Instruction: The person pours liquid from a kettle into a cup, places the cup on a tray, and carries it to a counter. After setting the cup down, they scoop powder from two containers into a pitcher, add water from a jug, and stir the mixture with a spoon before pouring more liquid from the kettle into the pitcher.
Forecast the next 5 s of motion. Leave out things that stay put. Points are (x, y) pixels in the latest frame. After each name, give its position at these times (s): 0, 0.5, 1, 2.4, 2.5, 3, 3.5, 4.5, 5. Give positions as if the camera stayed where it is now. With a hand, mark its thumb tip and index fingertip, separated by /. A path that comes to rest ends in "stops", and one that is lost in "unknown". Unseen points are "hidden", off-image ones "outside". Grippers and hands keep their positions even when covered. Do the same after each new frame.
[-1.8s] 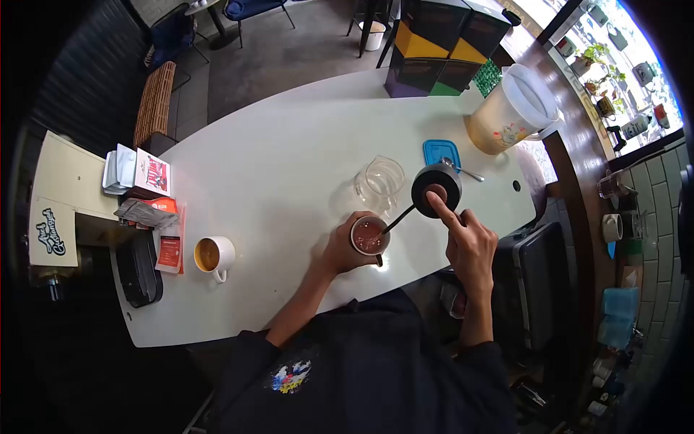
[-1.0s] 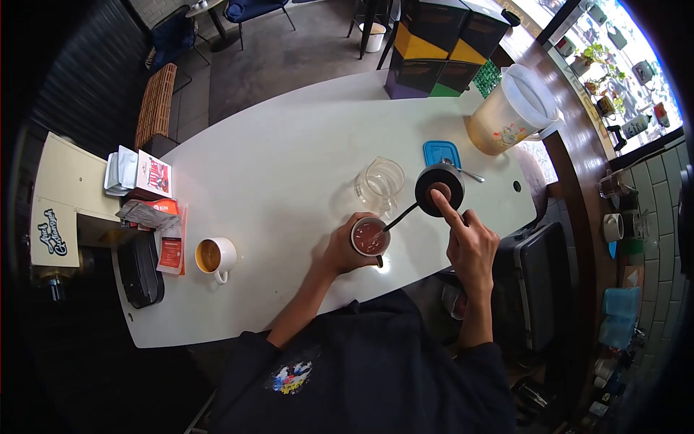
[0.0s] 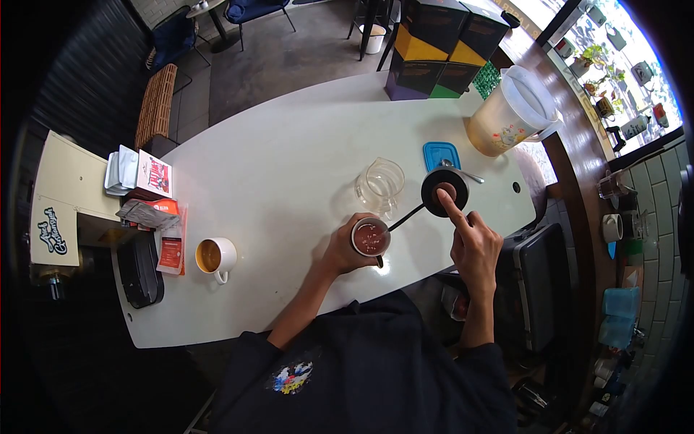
left hand: (382, 256)/(376, 223) (382, 256)/(376, 224) (384, 256)/(376, 224) (380, 255)/(374, 223) (380, 254)/(374, 222) (379, 253)/(371, 225) (380, 254)/(371, 222) (309, 282)/(296, 262) outside/(301, 429)
right hand: (463, 224)/(443, 192) (460, 225)/(442, 192) (460, 228)/(443, 193) (463, 225)/(473, 188) (462, 225)/(473, 189) (454, 220)/(470, 185) (459, 222)/(476, 190) (323, 287)/(342, 289) (295, 414)/(310, 412)

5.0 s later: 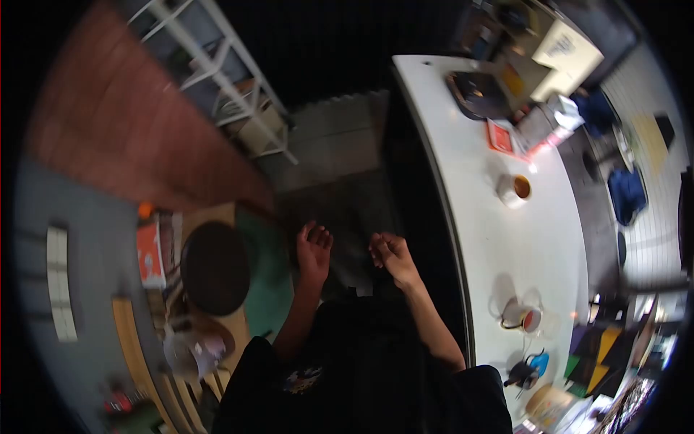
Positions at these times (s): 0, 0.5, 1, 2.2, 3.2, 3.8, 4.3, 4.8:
white mug with gold handle: (522, 318) (522, 318) (522, 318) (522, 318) (527, 310) (458, 269) (365, 242) (326, 184)
round dark brown serving tray: (215, 268) (215, 268) (214, 276) (442, 286) (448, 279) (426, 269) (357, 254) (319, 195)
left hand: (303, 228)/(312, 224) (246, 324)/(250, 317) (245, 350)/(250, 342) (381, 268)/(396, 267) (392, 266)/(405, 266) (361, 267)/(378, 264) (293, 270)/(304, 266) (261, 226)/(272, 220)
right hand: (375, 235)/(371, 251) (268, 274)/(270, 275) (251, 271)/(249, 266) (487, 336)/(487, 331) (515, 320)/(505, 320) (449, 293)/(443, 296) (368, 271)/(367, 276) (396, 156)/(393, 155)

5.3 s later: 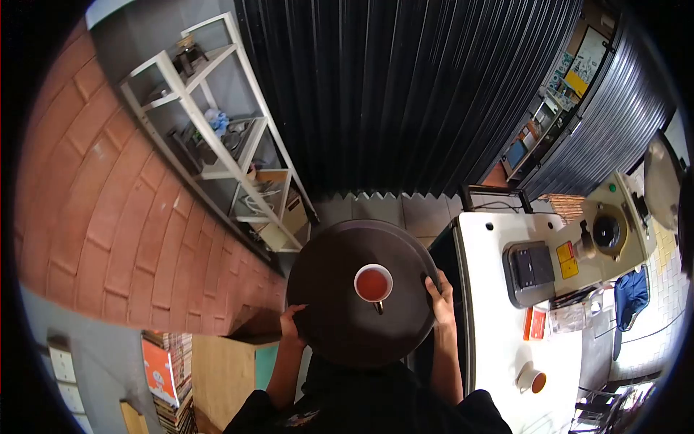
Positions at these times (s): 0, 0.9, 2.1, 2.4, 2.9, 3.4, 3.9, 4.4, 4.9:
white mug with gold handle: (373, 284) (413, 167) (523, 151) (546, 159) (569, 180) (594, 208) (605, 249) (616, 289) (621, 335)
round dark brown serving tray: (362, 293) (402, 166) (521, 150) (542, 155) (564, 175) (591, 203) (604, 245) (615, 286) (620, 331)
left hand: (299, 304)/(310, 300) (363, 135)/(371, 140) (510, 122)/(512, 132) (537, 131)/(540, 139) (560, 152)/(561, 158) (590, 183)/(590, 190) (607, 231)/(605, 236) (622, 278)/(620, 282) (627, 322)/(625, 327)
right hand: (427, 278)/(424, 268) (451, 192)/(455, 200) (537, 180)/(539, 183) (550, 184)/(552, 187) (571, 201)/(573, 205) (594, 226)/(595, 230) (602, 259)/(601, 264) (609, 293)/(608, 299) (615, 343)/(613, 349)

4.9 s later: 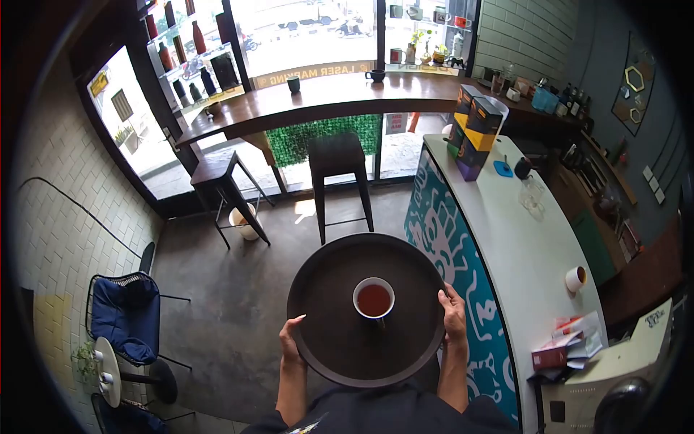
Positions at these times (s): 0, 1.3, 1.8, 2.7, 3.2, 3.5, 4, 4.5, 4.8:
white mug with gold handle: (373, 299) (350, 119) (346, 111) (348, 114) (350, 113) (351, 114) (352, 113) (356, 89) (368, 76)
round dark brown serving tray: (367, 309) (344, 126) (342, 117) (346, 118) (349, 118) stops
black cup with brown handle: (376, 75) (376, 75) (376, 75) (378, 78) (403, 81) (410, 85) (399, 68) stops
left hand: (292, 317)/(303, 311) (299, 143)/(303, 142) (305, 135)/(308, 132) (310, 129)/(315, 126) (312, 130)/(318, 127) (315, 132)/(320, 130) stops
right hand: (441, 289)/(433, 279) (390, 116)/(387, 116) (380, 103)/(382, 106) (374, 85)/(380, 77) (400, 88)/(406, 79) (406, 91)/(412, 82) (359, 92)/(352, 80) (354, 91)/(354, 82) (365, 76)/(371, 70)

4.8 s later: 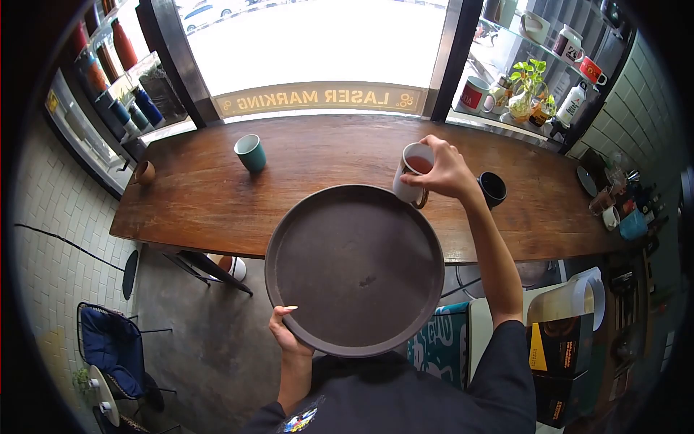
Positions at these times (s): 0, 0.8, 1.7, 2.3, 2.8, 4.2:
white mug with gold handle: (413, 171) (426, 154) stops
round dark brown serving tray: (355, 270) (354, 270) (357, 272) (364, 276) (370, 281) (218, 367)
black cup with brown handle: (491, 189) (491, 189) (491, 191) (491, 196) (492, 199) (177, 377)
left hand: (284, 309)/(295, 298) (285, 311)/(296, 297) (282, 305)/(299, 289) (286, 305)/(304, 291) (300, 322)/(317, 310) (222, 418)/(226, 417)
right hand: (405, 179)/(422, 149) (415, 151)/(438, 129) (456, 186)/(467, 180) (490, 208)/(478, 216) (488, 210)/(479, 221) (211, 368)/(223, 377)

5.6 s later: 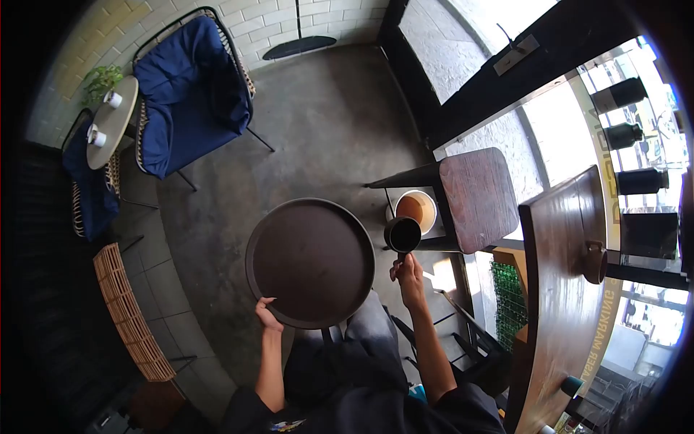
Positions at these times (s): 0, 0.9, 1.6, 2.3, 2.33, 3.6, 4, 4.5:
round dark brown serving tray: (310, 263) (339, 274) (343, 270) (339, 267) (338, 267) (202, 357) (190, 415) outside
black cup with brown handle: (402, 234) (417, 225) (422, 223) (410, 210) (406, 210) (202, 361) (194, 419) outside
left hand: (266, 299)/(273, 293) (298, 294)/(306, 291) (302, 293)/(308, 290) (300, 291)/(307, 287) (299, 292)/(306, 287) (237, 397)/(231, 386) outside/(224, 427) outside
right hand: (409, 253)/(398, 262) (419, 229)/(414, 232) (417, 224)/(424, 228) (415, 217)/(410, 221) (412, 218)/(407, 222) (186, 361)/(187, 358) (147, 386)/(150, 381) (155, 423)/(154, 414)

